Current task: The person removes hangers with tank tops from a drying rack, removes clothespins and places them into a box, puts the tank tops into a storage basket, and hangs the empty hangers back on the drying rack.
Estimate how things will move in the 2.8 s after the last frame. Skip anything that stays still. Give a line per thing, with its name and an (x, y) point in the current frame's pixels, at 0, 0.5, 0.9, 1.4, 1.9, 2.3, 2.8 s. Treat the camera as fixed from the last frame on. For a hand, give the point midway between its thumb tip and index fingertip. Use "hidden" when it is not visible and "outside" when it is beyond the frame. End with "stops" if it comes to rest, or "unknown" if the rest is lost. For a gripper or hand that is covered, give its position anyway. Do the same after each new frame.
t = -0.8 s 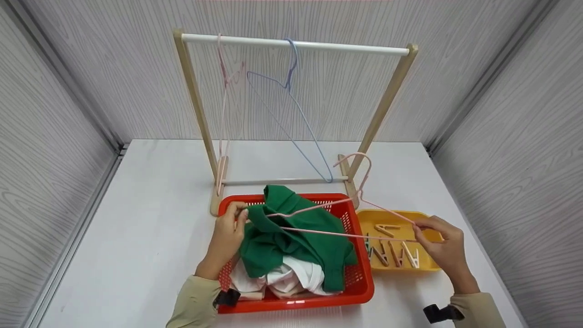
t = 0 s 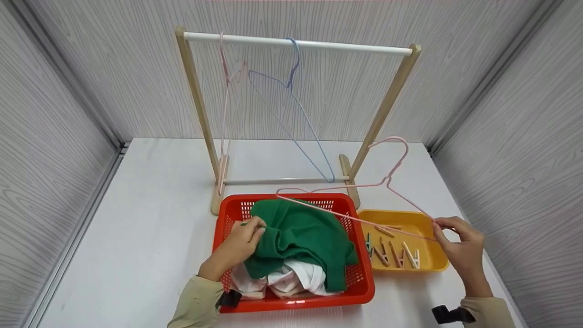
pink wire hanger: (385, 184) (375, 185) (377, 177) (371, 155) (377, 129) (383, 98) hidden
left hand: (263, 227) (270, 251) (263, 234) (254, 223) stops
right hand: (428, 221) (424, 219) (424, 213) (419, 195) (422, 173) (424, 152) unknown

